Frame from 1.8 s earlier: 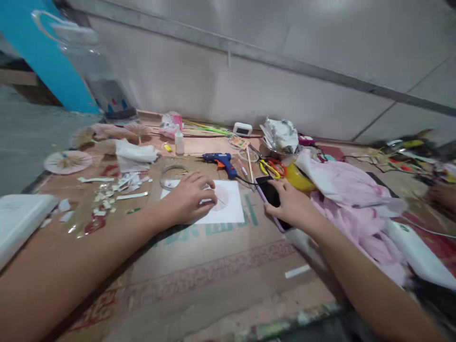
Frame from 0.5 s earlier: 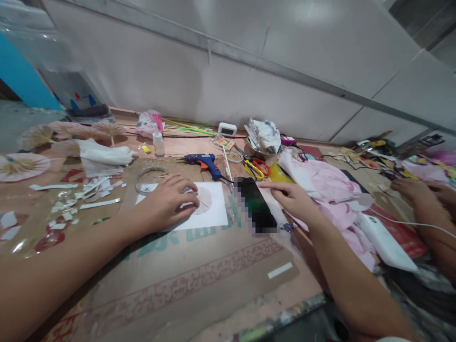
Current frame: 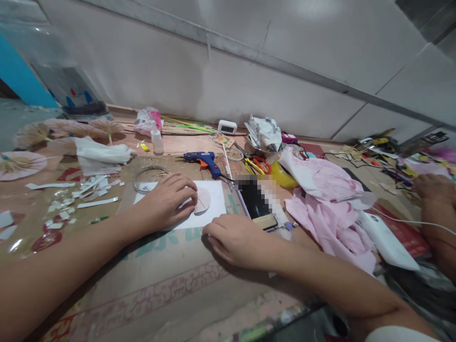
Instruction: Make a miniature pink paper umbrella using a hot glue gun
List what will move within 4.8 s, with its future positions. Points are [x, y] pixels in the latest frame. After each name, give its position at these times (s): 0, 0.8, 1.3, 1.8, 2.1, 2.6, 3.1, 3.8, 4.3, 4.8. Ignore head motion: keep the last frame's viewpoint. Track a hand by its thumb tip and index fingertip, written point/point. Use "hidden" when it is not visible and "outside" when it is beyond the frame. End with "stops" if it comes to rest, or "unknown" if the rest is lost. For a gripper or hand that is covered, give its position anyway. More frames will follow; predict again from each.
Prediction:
pink paper circle with thin ribs: [199, 201] [198, 196] [196, 196] [196, 195] [195, 196] [194, 196] [232, 209] [234, 210] [200, 205] [196, 204]
left hand: [193, 205]/[193, 204] [189, 199]/[194, 198] [181, 181]/[176, 177] [181, 176]/[179, 182] [179, 174]/[175, 188] [187, 184]/[184, 187] [186, 187]/[188, 187] [224, 215]/[221, 214] [187, 201]/[186, 204] [186, 202]/[187, 206]
right hand: [209, 239]/[209, 240] [219, 207]/[213, 211] [214, 215]/[208, 217] [210, 219]/[209, 220] [210, 220]/[209, 220] [210, 224]/[208, 225] [246, 171]/[240, 169] [243, 177]/[250, 166] [242, 201]/[254, 175] [248, 205]/[252, 175]

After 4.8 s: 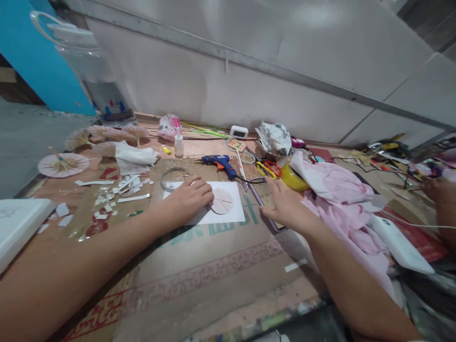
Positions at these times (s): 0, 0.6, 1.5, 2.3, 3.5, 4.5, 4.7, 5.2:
smartphone in a purple case: [269, 204] [292, 201] stops
left hand: [207, 200]/[208, 204] [208, 199]/[206, 202] [218, 206]/[218, 202] [210, 195]/[209, 195] [212, 197]/[213, 197] [213, 201]/[214, 200] stops
right hand: [263, 205]/[266, 177] [278, 195]/[280, 171] [224, 190]/[227, 192] [224, 192]/[226, 194] [225, 184]/[225, 185] [222, 193]/[221, 193] stops

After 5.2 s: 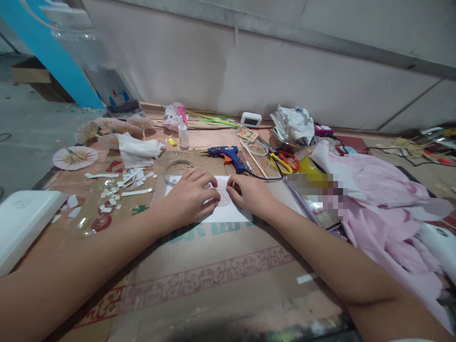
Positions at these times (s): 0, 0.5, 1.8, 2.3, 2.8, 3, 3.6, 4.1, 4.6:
left hand: [216, 200]/[217, 201] [216, 199]/[217, 199] [217, 200]/[220, 198] [216, 200]/[218, 199] [217, 201]/[218, 200] [217, 200]/[219, 195] [217, 196]/[215, 192] [219, 196]/[207, 196] [208, 197]/[210, 192]
right hand: [228, 189]/[227, 189] [228, 189]/[229, 187] [231, 191]/[224, 192] [232, 191]/[225, 192] [232, 190]/[225, 192] [232, 191]/[224, 192] [234, 186]/[229, 184] [237, 163]/[237, 150] [230, 160]/[233, 146]

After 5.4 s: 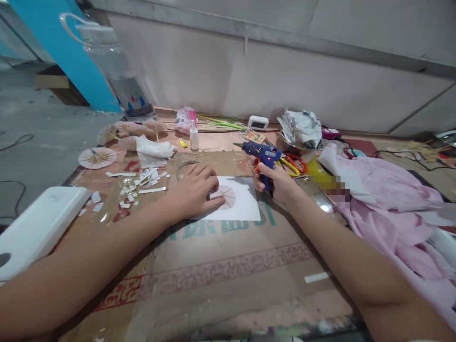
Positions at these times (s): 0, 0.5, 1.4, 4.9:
blue hot glue gun: [264, 156] [264, 158] [257, 164] [253, 167]
left hand: [225, 201]/[215, 191] [216, 197]/[223, 193] [222, 193]/[218, 196] unknown
right hand: [257, 166]/[257, 168] [256, 166]/[252, 170] [248, 174]/[244, 175] [240, 175]/[242, 178]

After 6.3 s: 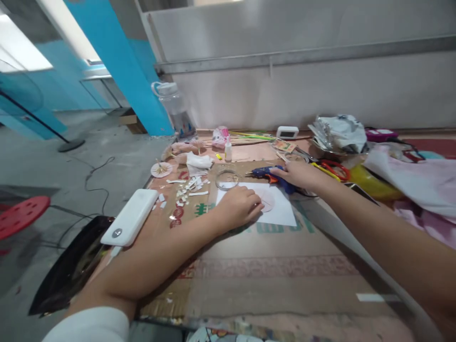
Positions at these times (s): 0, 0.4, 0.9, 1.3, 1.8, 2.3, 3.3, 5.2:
smartphone in a purple case: [373, 214] [367, 213] [366, 213] [357, 211] [359, 213] [368, 216] [359, 215] [365, 215]
left hand: [263, 206]/[256, 207] [260, 204]/[254, 204] [255, 197]/[252, 191] [258, 205]/[256, 198] stops
right hand: [270, 171]/[282, 180] [337, 200]/[341, 182] [350, 208]/[365, 191] [344, 209]/[357, 188] [346, 212]/[360, 187] [384, 212]/[366, 206] [344, 213]/[359, 189] [299, 246]/[300, 243]

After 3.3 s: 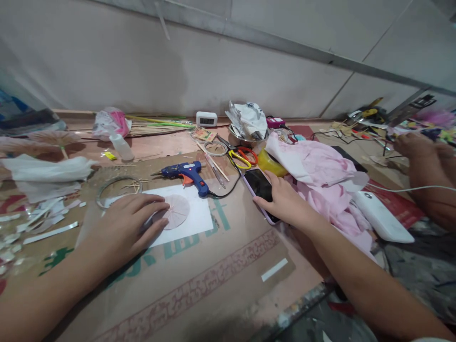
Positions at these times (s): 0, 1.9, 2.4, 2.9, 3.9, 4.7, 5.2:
right hand: [254, 196]/[263, 172] [215, 251]/[216, 246] [220, 246]/[215, 242] [227, 221]/[226, 217] [263, 204]/[272, 172] [267, 201]/[276, 172] [221, 188]/[223, 175]

